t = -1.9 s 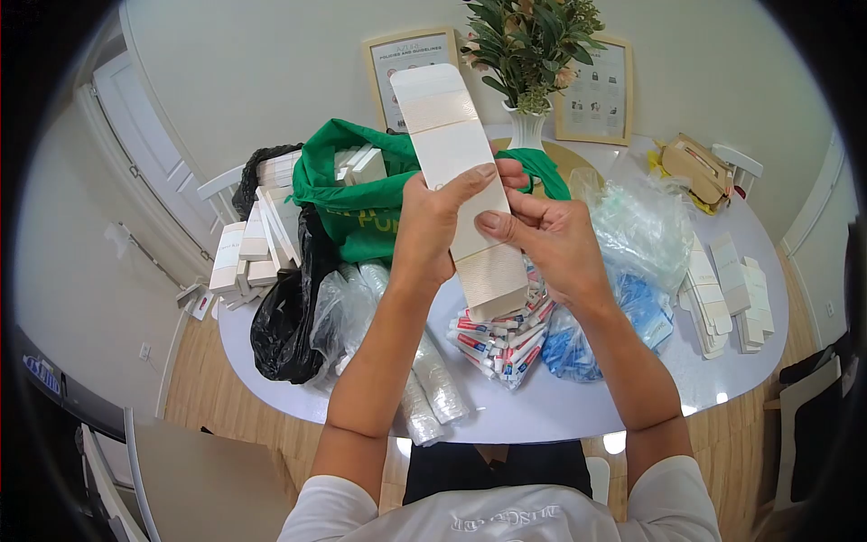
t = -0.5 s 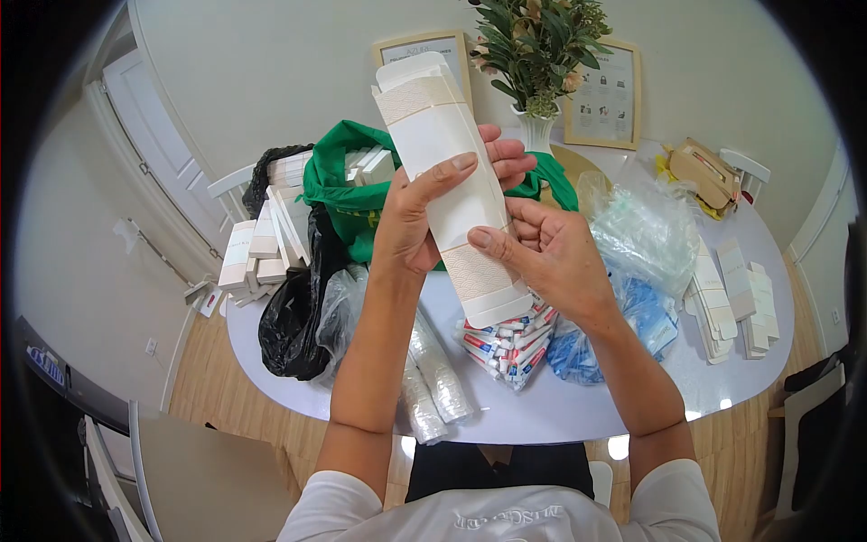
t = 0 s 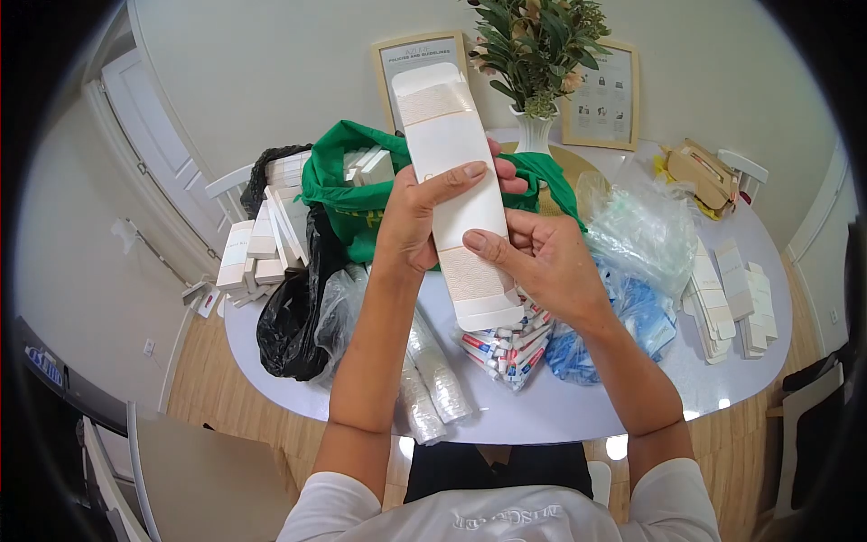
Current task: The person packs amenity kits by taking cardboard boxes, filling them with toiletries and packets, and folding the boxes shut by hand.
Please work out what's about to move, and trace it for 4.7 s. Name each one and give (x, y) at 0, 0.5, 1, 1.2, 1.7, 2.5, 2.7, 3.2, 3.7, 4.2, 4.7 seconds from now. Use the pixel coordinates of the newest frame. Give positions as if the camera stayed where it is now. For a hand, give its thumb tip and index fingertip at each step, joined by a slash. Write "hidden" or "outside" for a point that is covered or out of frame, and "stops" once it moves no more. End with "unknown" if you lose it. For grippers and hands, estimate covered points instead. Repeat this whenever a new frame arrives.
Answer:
white Guest Kit cardboard box: (458, 194) (436, 206) (439, 168) (432, 185) (444, 199) (416, 176) (398, 177) (404, 181) (409, 185) (420, 191) (420, 181)
left hand: (483, 167)/(493, 145) (440, 150)/(449, 135) (483, 156)/(485, 153) (427, 140)/(447, 131) (454, 157)/(471, 151) (458, 163)/(459, 148) (452, 167)/(444, 148) (447, 167)/(445, 149) (437, 162)/(437, 152) (441, 165)/(447, 156) (461, 169)/(462, 150)
right hand: (472, 243)/(469, 234) (471, 252)/(461, 237) (494, 234)/(490, 202) (510, 222)/(507, 195) (499, 240)/(513, 229) (475, 244)/(486, 227) (491, 227)/(520, 194) (511, 205)/(506, 195) (510, 216)/(504, 198) (511, 226)/(513, 205) (526, 218)/(531, 203)

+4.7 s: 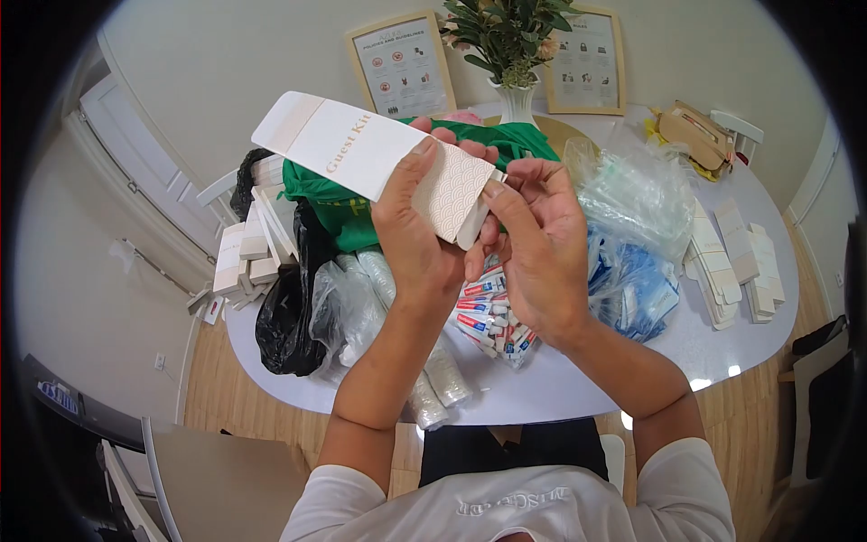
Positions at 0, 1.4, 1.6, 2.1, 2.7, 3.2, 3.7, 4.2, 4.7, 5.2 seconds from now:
white Guest Kit cardboard box: (383, 161) (398, 156) (396, 152) (418, 138) (364, 193) (420, 181) (419, 186) (420, 187) (447, 184) (446, 167)
toothbrush in clear wrapper: hidden hidden hidden hidden hidden hidden hidden (604, 159) (550, 14) (413, 59)
left hand: (423, 144)/(427, 125) (419, 146)/(447, 121) (420, 141)/(447, 119) (445, 145)/(472, 125) (284, 159)/(368, 75) (433, 141)/(455, 112) (439, 149)/(464, 118) (441, 156)/(467, 125) (462, 138)/(489, 149) (475, 142)/(483, 132)
right hand: (498, 187)/(505, 171) (455, 210)/(500, 166) (434, 230)/(491, 159) (424, 246)/(496, 155) (439, 244)/(398, 264) (598, 187)/(600, 171) (601, 197)/(604, 183) (593, 145)/(593, 138) outside (395, 21)/(404, 9)

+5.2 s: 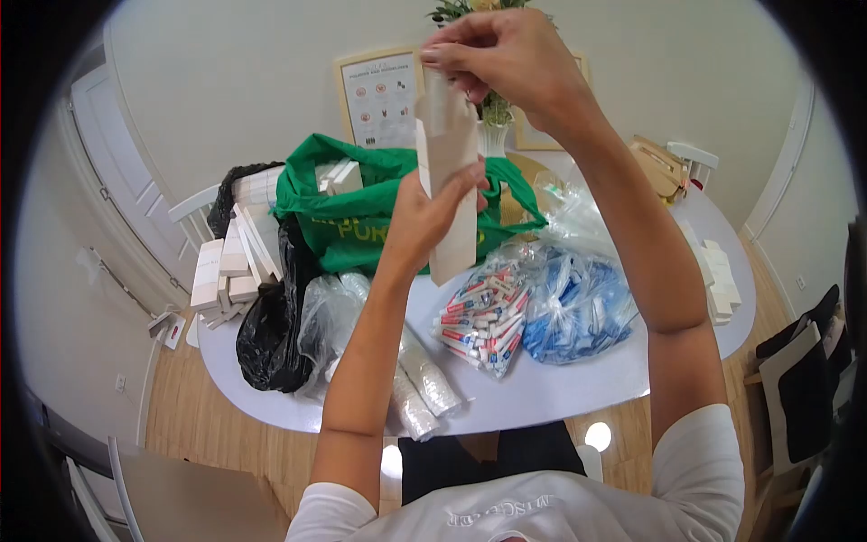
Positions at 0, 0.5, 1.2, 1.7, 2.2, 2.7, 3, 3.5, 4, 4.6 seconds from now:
white Guest Kit cardboard box: (450, 190) (409, 181) (497, 211) (496, 196) (494, 195) (490, 191) (483, 187) (477, 197) (513, 238) (493, 216)
blue and white sachet: hidden hidden hidden hidden hidden hidden hidden (605, 256) (635, 230) (555, 209)
left hand: (479, 170)/(480, 162) (427, 144)/(428, 148) (512, 208)/(507, 178) (515, 196)/(504, 176) (515, 197)/(505, 182) (510, 194)/(504, 185) (506, 192)/(501, 179) (503, 195)/(499, 183) (535, 254)/(547, 218) (514, 224)/(518, 180)
right hand: (433, 60)/(435, 49) (385, 99)/(397, 107) (570, 227)/(563, 204) (570, 286)/(574, 279) (578, 285)/(578, 279) (573, 286)/(577, 281) (579, 273)/(585, 267) (609, 235)/(609, 230) (676, 205)/(673, 199) (574, 262)/(568, 216)

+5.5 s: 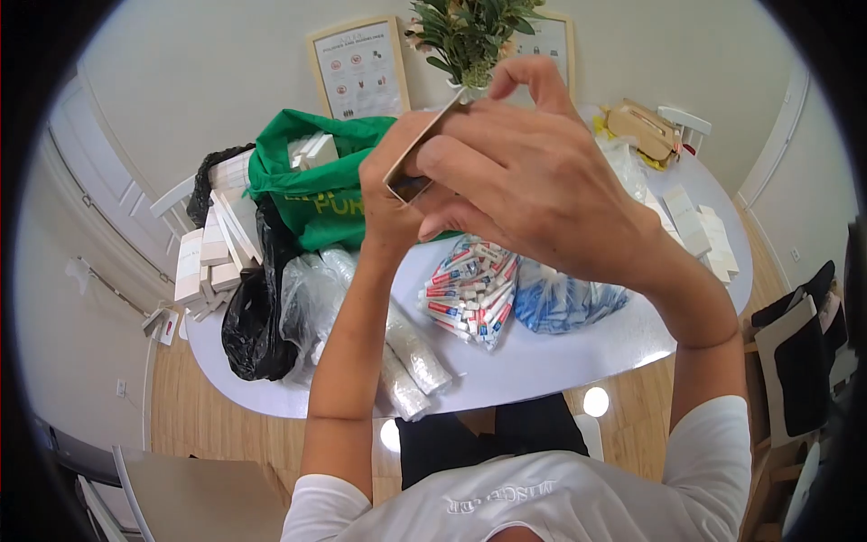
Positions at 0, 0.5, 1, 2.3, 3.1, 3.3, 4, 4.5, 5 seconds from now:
white Guest Kit cardboard box: (417, 165) (412, 143) (478, 212) (468, 202) (468, 183) (460, 168) (429, 157) (408, 149) (411, 138)
small white wrapped soap: hidden hidden hidden hidden hidden hidden hidden (263, 274) (299, 247)
left hand: (465, 171)/(445, 117) (454, 147)/(439, 113) (510, 208)/(506, 163) (501, 188)/(489, 153) (488, 178)/(477, 145) (469, 171)/(456, 134) (446, 159)/(433, 134) (422, 153)/(411, 131) (424, 146)/(415, 124)
right hand: (446, 201)/(436, 178) (477, 148)/(467, 135) (501, 219)/(496, 217) (516, 217)/(524, 190) (516, 191)/(517, 178) (490, 176)/(487, 162) (273, 326)/(273, 317) (291, 291)/(286, 286) (241, 308)/(241, 305)

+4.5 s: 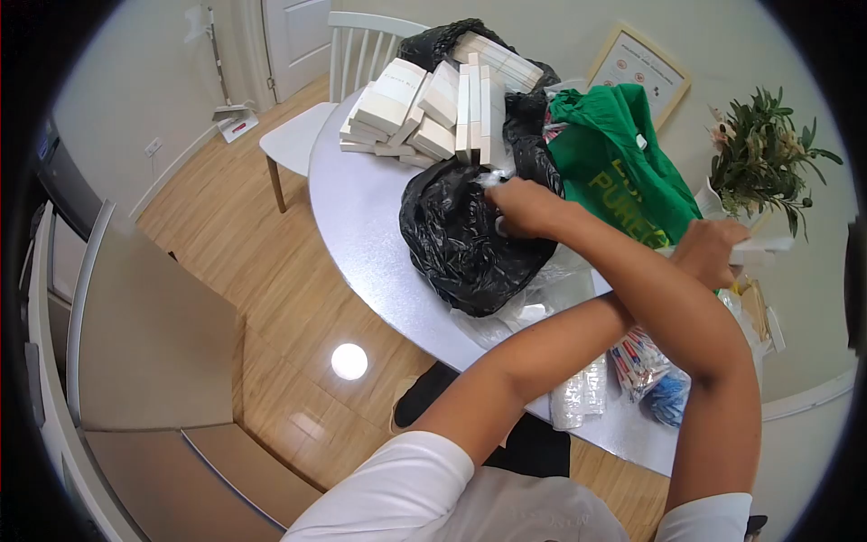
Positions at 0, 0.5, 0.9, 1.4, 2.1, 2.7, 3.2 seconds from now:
white Guest Kit cardboard box: (732, 251) (738, 246) (748, 283) (769, 306) (736, 321) (729, 324) (740, 337)
small white wrapped soap: (493, 179) (652, 239) (793, 333) hidden hidden hidden hidden
left hand: (737, 263)/(745, 247) (741, 261)/(745, 242) (752, 296)/(770, 282) (751, 335)/(771, 301) (751, 251)/(750, 281) (749, 281)/(747, 289) (765, 299)/(759, 304)
right hand: (512, 222)/(503, 210) (500, 205)/(498, 201) (784, 345)/(805, 339) (769, 325)/(782, 323) (761, 313)/(769, 299) (749, 315)/(754, 304) (775, 315)/(767, 304)

